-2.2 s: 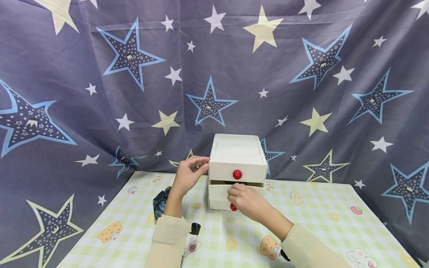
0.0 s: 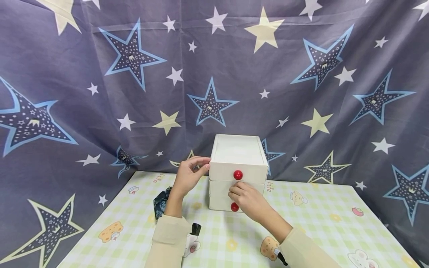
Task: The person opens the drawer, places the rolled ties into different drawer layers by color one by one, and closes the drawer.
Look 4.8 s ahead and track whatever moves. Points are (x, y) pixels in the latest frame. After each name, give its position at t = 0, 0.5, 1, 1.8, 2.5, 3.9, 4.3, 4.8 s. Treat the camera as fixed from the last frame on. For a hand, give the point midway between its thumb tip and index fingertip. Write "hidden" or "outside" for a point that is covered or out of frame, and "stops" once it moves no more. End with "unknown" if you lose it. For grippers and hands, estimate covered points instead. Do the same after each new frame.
left hand: (205, 163) (205, 163) (205, 163) (205, 163) (205, 163) (226, 201) (231, 212) (232, 216)
right hand: (227, 194) (227, 193) (238, 176) (261, 161) (260, 166) stops

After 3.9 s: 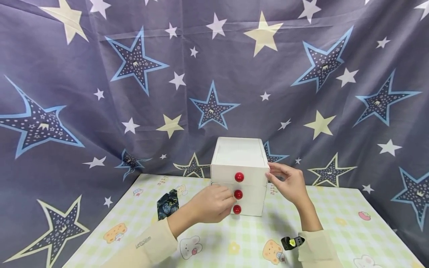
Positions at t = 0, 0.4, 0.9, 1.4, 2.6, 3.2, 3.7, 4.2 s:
left hand: (226, 203) (232, 214) (234, 218) (234, 218) (234, 213) (234, 217) (235, 220) (235, 222)

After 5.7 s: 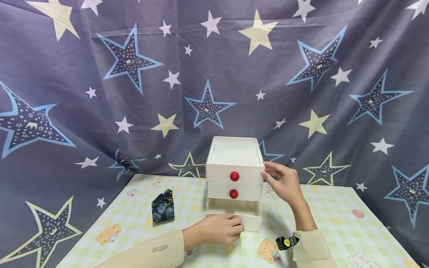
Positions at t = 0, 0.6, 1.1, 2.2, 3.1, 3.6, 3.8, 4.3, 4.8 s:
white drawer with red knob: (234, 214) (234, 215) (234, 215) (234, 221) (234, 224) (234, 227) stops
left hand: (231, 232) (232, 235) (232, 233) (232, 245) (232, 259) (233, 263) stops

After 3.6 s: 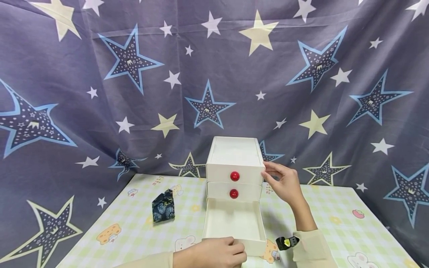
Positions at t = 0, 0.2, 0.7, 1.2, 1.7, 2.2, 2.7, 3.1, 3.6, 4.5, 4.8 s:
dark blue floral rolled tie: (164, 207) (164, 207) (164, 207) (164, 207) (164, 207) (164, 207) (167, 209) (169, 210) (170, 208) (171, 200) (172, 194)
left hand: (233, 262) (234, 265) (234, 267) (233, 265) (220, 239) (195, 216) (175, 205) (170, 207) (167, 204) (168, 197) (168, 193)

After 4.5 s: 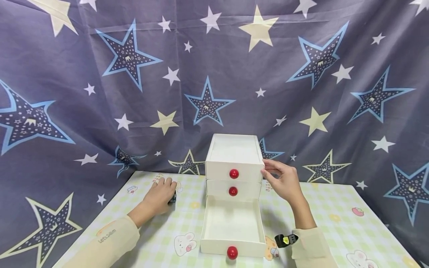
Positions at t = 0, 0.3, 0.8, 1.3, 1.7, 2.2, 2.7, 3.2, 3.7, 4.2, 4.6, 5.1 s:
dark blue floral rolled tie: (170, 197) (172, 191) (174, 185) (183, 184) (196, 190) (214, 199) (226, 209) (233, 212) (237, 215) (239, 220) stops
left hand: (167, 195) (167, 190) (169, 184) (177, 183) (188, 189) (204, 196) (218, 207) (226, 212) (231, 213) (233, 219) (235, 223) (238, 225)

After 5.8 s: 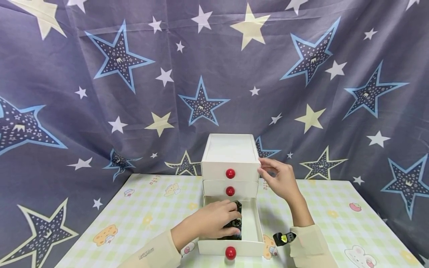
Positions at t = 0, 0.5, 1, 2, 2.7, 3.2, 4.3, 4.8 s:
left hand: (235, 224) (236, 229) (236, 242) (232, 264) (231, 263) (232, 262) (230, 250) (230, 245)

